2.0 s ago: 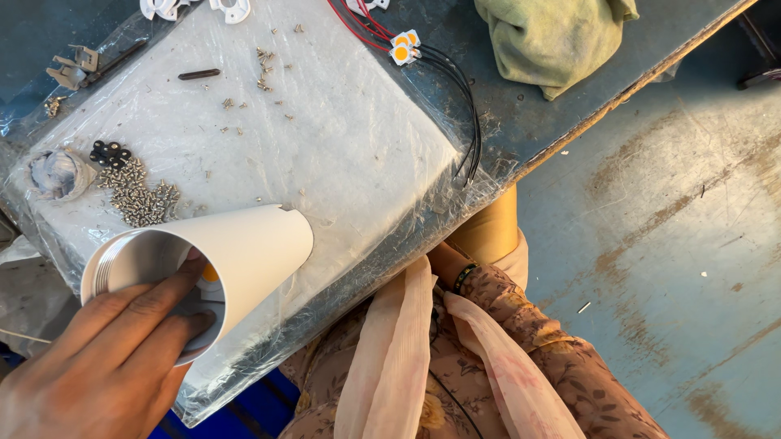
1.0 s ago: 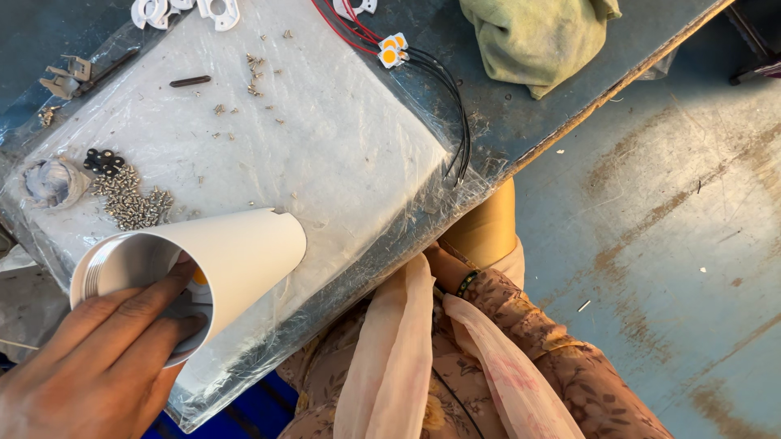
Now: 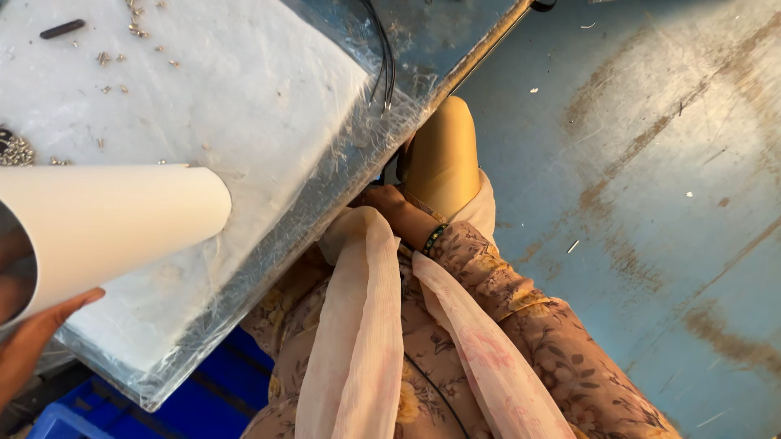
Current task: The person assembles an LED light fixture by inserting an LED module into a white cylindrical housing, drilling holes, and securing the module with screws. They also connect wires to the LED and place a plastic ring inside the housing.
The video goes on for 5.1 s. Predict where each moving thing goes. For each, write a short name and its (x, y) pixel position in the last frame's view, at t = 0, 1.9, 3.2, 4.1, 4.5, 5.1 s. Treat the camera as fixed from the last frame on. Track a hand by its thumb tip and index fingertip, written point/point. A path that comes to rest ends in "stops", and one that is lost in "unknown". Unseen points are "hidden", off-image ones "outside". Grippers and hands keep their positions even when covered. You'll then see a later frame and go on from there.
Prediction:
white cylindrical housing with LED module: (104, 232) (85, 232) (110, 203) (206, 197) (210, 195) (189, 199)
left hand: (116, 295)/(98, 267) (78, 304)/(74, 280) (113, 259)/(114, 244) (206, 232)/(192, 223) (209, 230)/(193, 224) (191, 240)/(178, 223)
right hand: (358, 217)/(354, 209) (331, 421)/(362, 366) (222, 93)/(199, 56) (209, 5)/outside outside outside

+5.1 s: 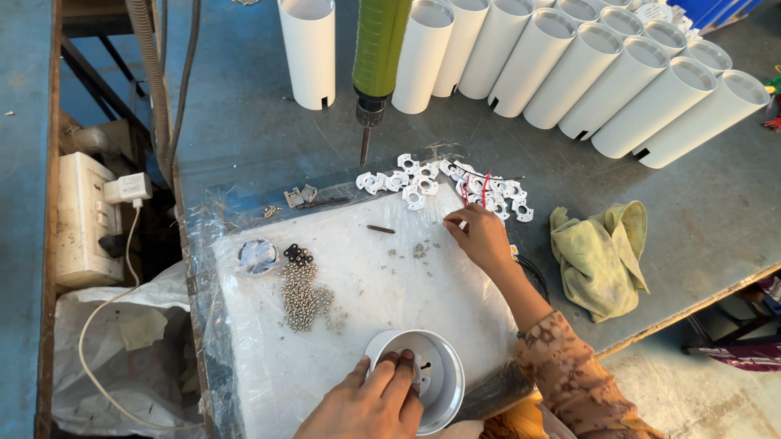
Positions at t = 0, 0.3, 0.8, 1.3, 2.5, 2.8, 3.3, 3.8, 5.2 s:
white cylindrical housing with LED module: (416, 379) (419, 380) (420, 377) (415, 373) (420, 353) (424, 362) (429, 364) (430, 364) (437, 369)
green electric screwdriver: (379, 51) (379, 51) (379, 51) (379, 51) (395, 31) (643, 155) (671, 336) (657, 329) (623, 319)
left hand: (406, 411)/(396, 391) (399, 427)/(393, 400) (390, 428)/(392, 403) (394, 422)/(396, 411) (397, 387)/(394, 375) (398, 400)/(400, 379) (398, 412)/(399, 389) (399, 416)/(404, 391) (398, 420)/(397, 409)
right hand: (446, 226)/(447, 221) (438, 227)/(439, 224) (478, 342)/(469, 336) (439, 386)/(426, 382) outside outside/(681, 52) outside/(673, 313) outside/(650, 316) (777, 394)/(603, 309)

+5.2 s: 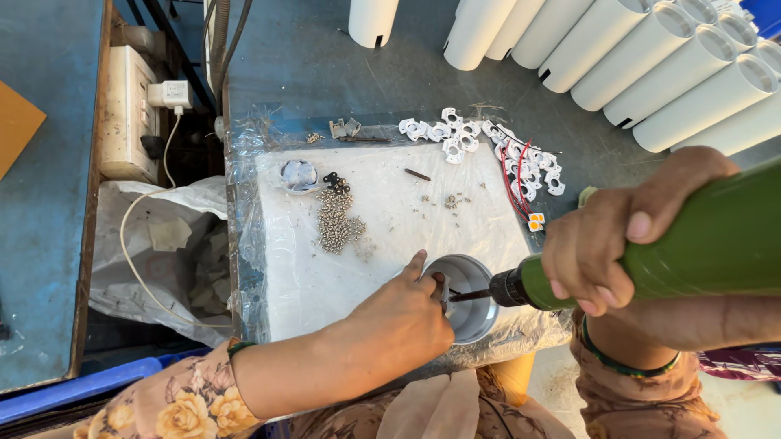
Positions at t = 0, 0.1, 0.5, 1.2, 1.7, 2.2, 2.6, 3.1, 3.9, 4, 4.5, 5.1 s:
green electric screwdriver: (671, 250) (676, 251) (679, 250) (685, 263) (680, 227) (671, 219) (679, 235) (741, 229) (701, 202) (720, 204) (735, 215) (715, 186)
left hand: (412, 339)/(412, 330) (410, 338)/(410, 330) (413, 330)/(413, 327) (427, 321)/(416, 327) (427, 322)/(417, 325) (424, 318)/(415, 322) (424, 318)/(414, 325) (422, 307)/(416, 313) (409, 282)/(421, 261) (411, 219)/(415, 209) (428, 194)/(430, 191) (425, 194)/(423, 192)
right hand: outside/(653, 239) outside/(651, 241) outside/(644, 237) outside/(633, 244) outside/(611, 230) outside/(602, 228) outside/(611, 247) outside/(684, 242) outside/(668, 211) outside/(665, 210) outside/(662, 224) outside/(649, 194)

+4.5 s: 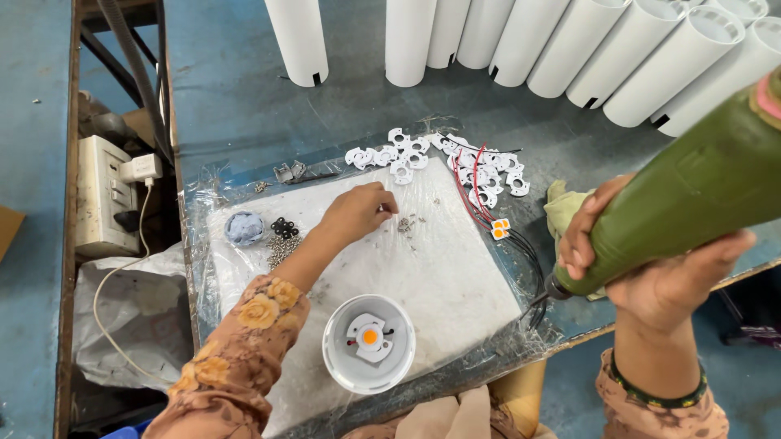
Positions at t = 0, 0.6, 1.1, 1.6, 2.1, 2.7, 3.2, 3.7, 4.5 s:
green electric screwdriver: (677, 201) (647, 170) (654, 174) (665, 180) (638, 166) (610, 192) (600, 202) (604, 206) (611, 205)
left hand: (390, 216)/(391, 212) (385, 217)/(385, 216) (406, 223)/(403, 219) (364, 210)/(358, 207) (357, 223)/(357, 218) (348, 339)/(353, 329) (340, 341)/(334, 344) (349, 338)/(337, 344) (353, 336)/(362, 317)
right hand: (755, 250)/(602, 222) (713, 206)/(581, 191) (711, 228)/(583, 199) (731, 236)/(601, 210) (686, 221)/(571, 192) (684, 229)/(580, 206) (665, 248)/(555, 217) (666, 256)/(558, 221) (674, 260)/(561, 224)

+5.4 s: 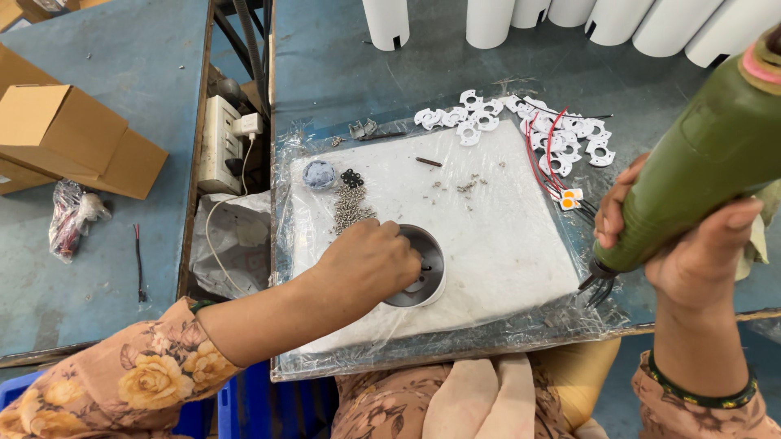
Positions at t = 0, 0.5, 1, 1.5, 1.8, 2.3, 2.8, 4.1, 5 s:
white cylindrical housing with LED module: (404, 266) (404, 266) (423, 267) (429, 268) (429, 269) (429, 267) (431, 273) (433, 273) (442, 272)
green electric screwdriver: (693, 159) (706, 152) (701, 200) (554, 119) (551, 116) (445, 72) (437, 46) (641, 164) (588, 167)
left hand: (386, 272)/(383, 277) (382, 303)/(382, 267) (382, 280)/(384, 282) (381, 286)/(388, 286) (382, 281)/(395, 276) (383, 282)/(389, 280) (382, 285)/(389, 284) (412, 321)/(412, 284) (418, 312)/(409, 295)
right hand: (756, 222)/(631, 188) outside/(645, 195) outside/(705, 176) (748, 134)/(539, 135) (768, 134)/(522, 147) (442, 144)/(396, 170) (400, 132)/(374, 177) outside/(617, 159) (719, 218)/(568, 165)

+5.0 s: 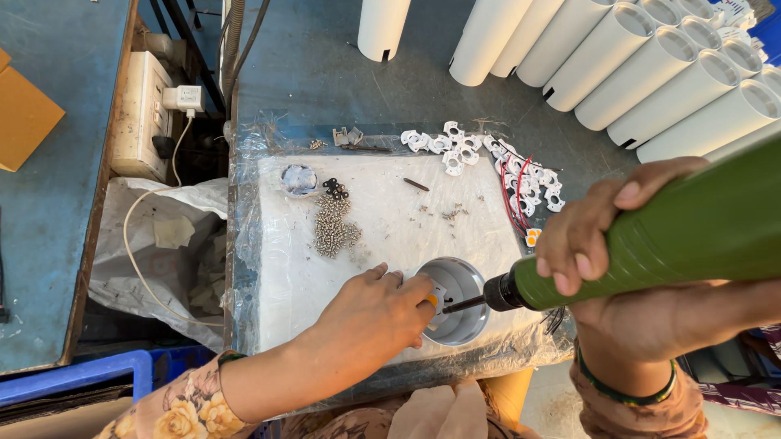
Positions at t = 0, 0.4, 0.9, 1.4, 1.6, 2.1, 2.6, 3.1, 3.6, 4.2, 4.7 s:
white cylindrical housing with LED module: (447, 301) (446, 303) (442, 292) (428, 289) (419, 279) (371, 38) (359, 8) stops
green electric screwdriver: (665, 238) (653, 238) (673, 236) (733, 65) (590, 98) (599, 157) (607, 152) (670, 116) (707, 28) (521, 42) (493, 8)
empty white cylindrical housing: (484, 39) (484, 39) (484, 39) (484, 39) (484, 39) (484, 39) (484, 39) (488, 49) (448, 243) (400, 274) (399, 273)
left hand: (415, 341)/(407, 323) (415, 344)/(407, 325) (411, 339)/(410, 312) (432, 345)/(412, 253) (428, 315)/(397, 233) (394, 45)/outside (410, 31)/outside (503, 60)/(514, 46) (419, 274)/(424, 279) (386, 314)/(390, 284) (388, 272)/(391, 264)
right hand: outside/(627, 228) (606, 261)/(616, 210) (567, 260)/(592, 213) (684, 113)/(700, 67) (553, 137)/(566, 109) (551, 182)/(566, 156) (556, 175)/(567, 161) (594, 182)/(600, 152) (622, 121)/(623, 106) (477, 111)/(481, 83) (394, 328)/(428, 245)

